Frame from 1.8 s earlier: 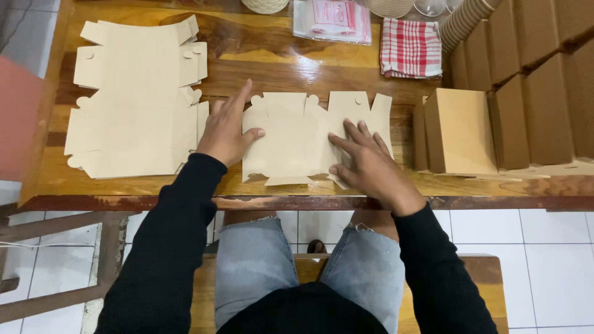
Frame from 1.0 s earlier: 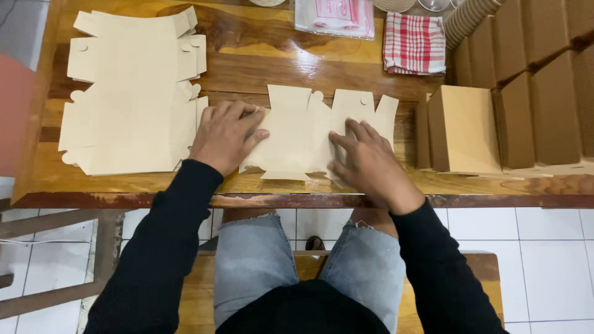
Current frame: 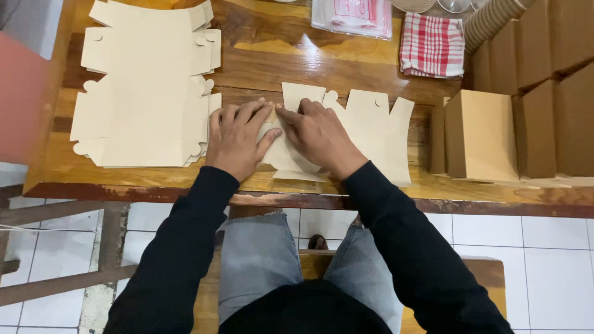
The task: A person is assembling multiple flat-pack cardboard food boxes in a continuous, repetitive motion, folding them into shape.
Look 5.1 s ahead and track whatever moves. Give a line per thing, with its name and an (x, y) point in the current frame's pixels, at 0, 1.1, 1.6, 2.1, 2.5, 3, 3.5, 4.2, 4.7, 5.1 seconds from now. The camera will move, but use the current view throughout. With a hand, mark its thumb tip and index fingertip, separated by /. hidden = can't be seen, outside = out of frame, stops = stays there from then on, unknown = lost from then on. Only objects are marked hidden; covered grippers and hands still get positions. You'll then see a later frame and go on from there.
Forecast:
left hand: (280, 131)/(270, 107) (281, 137)/(284, 112) (281, 141)/(290, 119) (281, 143)/(289, 116) (279, 138)/(276, 125) (319, 155)/(329, 113) (323, 151)/(327, 117) (321, 149)/(321, 126) (338, 158)/(332, 131) (337, 157)/(343, 119)
right hand: (288, 126)/(277, 110) (314, 136)/(305, 125) (317, 145)/(302, 123) (320, 142)/(320, 118) (341, 140)/(346, 98) (342, 138)/(340, 124) (344, 138)/(336, 117) (375, 145)/(381, 125) (367, 146)/(374, 79) (368, 148)/(368, 133)

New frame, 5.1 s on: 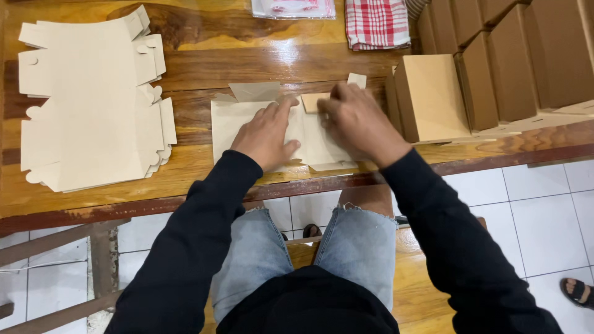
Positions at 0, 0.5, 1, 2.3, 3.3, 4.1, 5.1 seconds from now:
tan die-cut cardboard food box: (294, 127) (294, 127) (294, 127) (282, 133) stops
left hand: (296, 142)/(295, 104) (302, 125)/(306, 100) (312, 133)/(306, 90) (327, 133)/(336, 105) (304, 137)/(319, 120) (226, 150)/(221, 134) (234, 199)/(227, 159)
right hand: (326, 128)/(323, 114) (327, 134)/(317, 102) (324, 128)/(345, 88) (335, 139)/(339, 110) (334, 139)/(357, 102) (367, 153)/(370, 137) (346, 177)/(341, 152)

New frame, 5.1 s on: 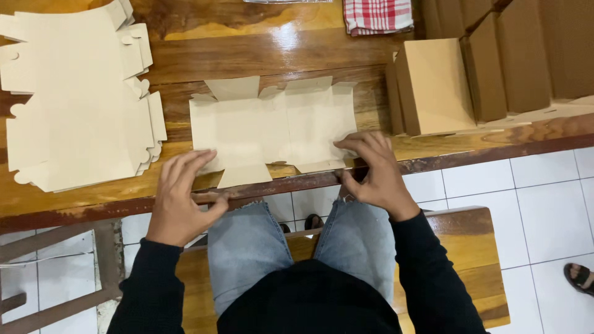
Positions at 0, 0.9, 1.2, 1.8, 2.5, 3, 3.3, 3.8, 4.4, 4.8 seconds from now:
tan die-cut cardboard food box: (274, 130) (274, 129) (269, 126) (286, 136) (291, 139) (290, 141) (290, 143) (293, 145) (297, 147) (297, 147)
left hand: (225, 197)/(216, 156) (222, 183)/(224, 174) (246, 203)/(248, 197) (254, 123)/(243, 102) (258, 47)/(246, 31) (256, 52)/(258, 52) (253, 73)/(262, 53) (319, 80)/(330, 75) (326, 76)/(331, 73) (327, 84)/(332, 76)
right hand: (341, 172)/(336, 147) (333, 159)/(341, 134) (331, 134)/(364, 97) (326, 115)/(343, 88) (335, 63)/(333, 49) (333, 56)/(334, 62) (330, 77)/(328, 64) (332, 79)/(338, 64) (345, 81)/(357, 65) (344, 84)/(359, 64)

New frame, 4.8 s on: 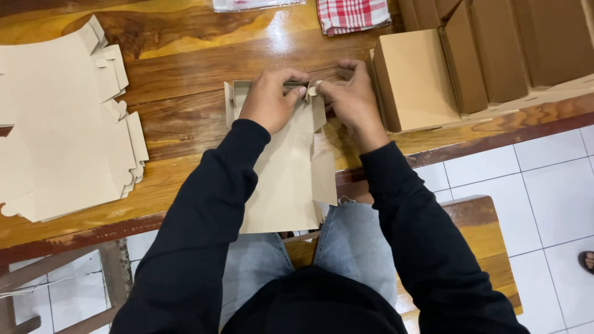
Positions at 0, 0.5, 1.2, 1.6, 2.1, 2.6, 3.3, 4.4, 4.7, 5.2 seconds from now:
left hand: (305, 89)/(310, 80) (305, 90)/(308, 80) (307, 87)/(311, 75) (306, 86)/(316, 72) (300, 93)/(311, 63) (300, 94)/(313, 62) (219, 82)/(208, 77) (213, 93)/(183, 69) (220, 94)/(182, 70) (223, 95)/(187, 72)
right hand: (322, 88)/(336, 65) (314, 89)/(339, 66) (314, 87)/(328, 76) (311, 87)/(326, 79) (314, 89)/(318, 82) (313, 90)/(315, 83) (312, 78)/(314, 66) (232, 91)/(235, 84) stops

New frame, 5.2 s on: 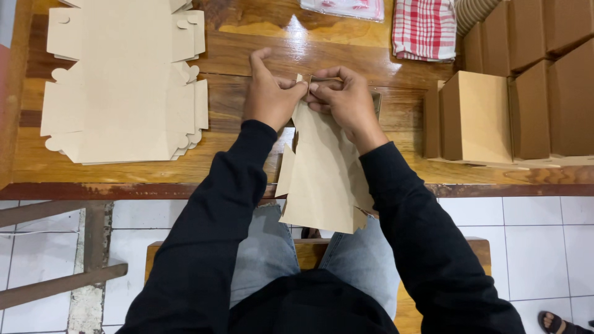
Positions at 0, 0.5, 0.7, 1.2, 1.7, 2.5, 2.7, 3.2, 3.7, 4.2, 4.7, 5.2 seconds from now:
tan die-cut cardboard food box: (328, 156) (326, 154) (327, 153) (330, 155) (331, 154) (334, 157) (335, 156) (336, 155) (336, 156) (339, 155) (341, 158) (338, 162)
left hand: (303, 86)/(273, 55) (311, 82)/(312, 72) (308, 83)/(314, 75) (294, 79)/(309, 68) (290, 83)/(300, 29) (278, 150)/(287, 142) (285, 164)/(285, 151) (302, 176)/(296, 131) (312, 175)/(307, 134) (314, 175)/(302, 153) (313, 178)/(313, 141) (311, 169)/(317, 144)
right hand: (313, 85)/(316, 78) (313, 87)/(317, 73) (318, 92)/(328, 70) (396, 99)/(384, 79) (398, 101)/(385, 78) (400, 157)/(398, 147) (398, 166)/(395, 149) (366, 178)/(375, 150) (364, 177)/(374, 149) (372, 179)/(379, 163) (371, 178)/(372, 148) (364, 181)/(365, 152)

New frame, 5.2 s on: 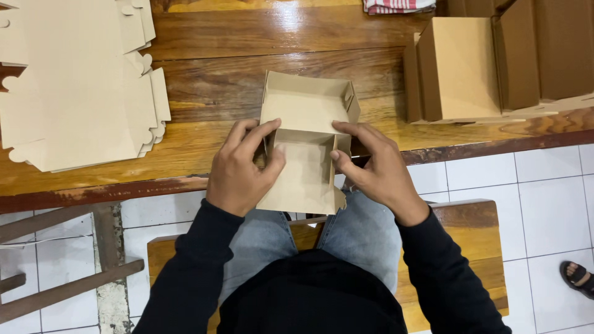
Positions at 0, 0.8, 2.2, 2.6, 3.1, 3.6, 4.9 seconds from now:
tan die-cut cardboard food box: (304, 139) (307, 140) (300, 129) (302, 128) (305, 128) (305, 126) (305, 117)
left hand: (276, 150)/(280, 122) (277, 139)/(270, 123) (323, 157)/(325, 139) (331, 159)/(335, 140) (338, 162)/(344, 142) (343, 166)/(341, 137) (265, 119)/(233, 74)
right hand: (334, 156)/(332, 124) (344, 156)/(340, 133) (328, 147)/(331, 122) (344, 146)/(330, 124) (341, 150)/(337, 124) (348, 145)/(342, 119) (306, 149)/(311, 131)

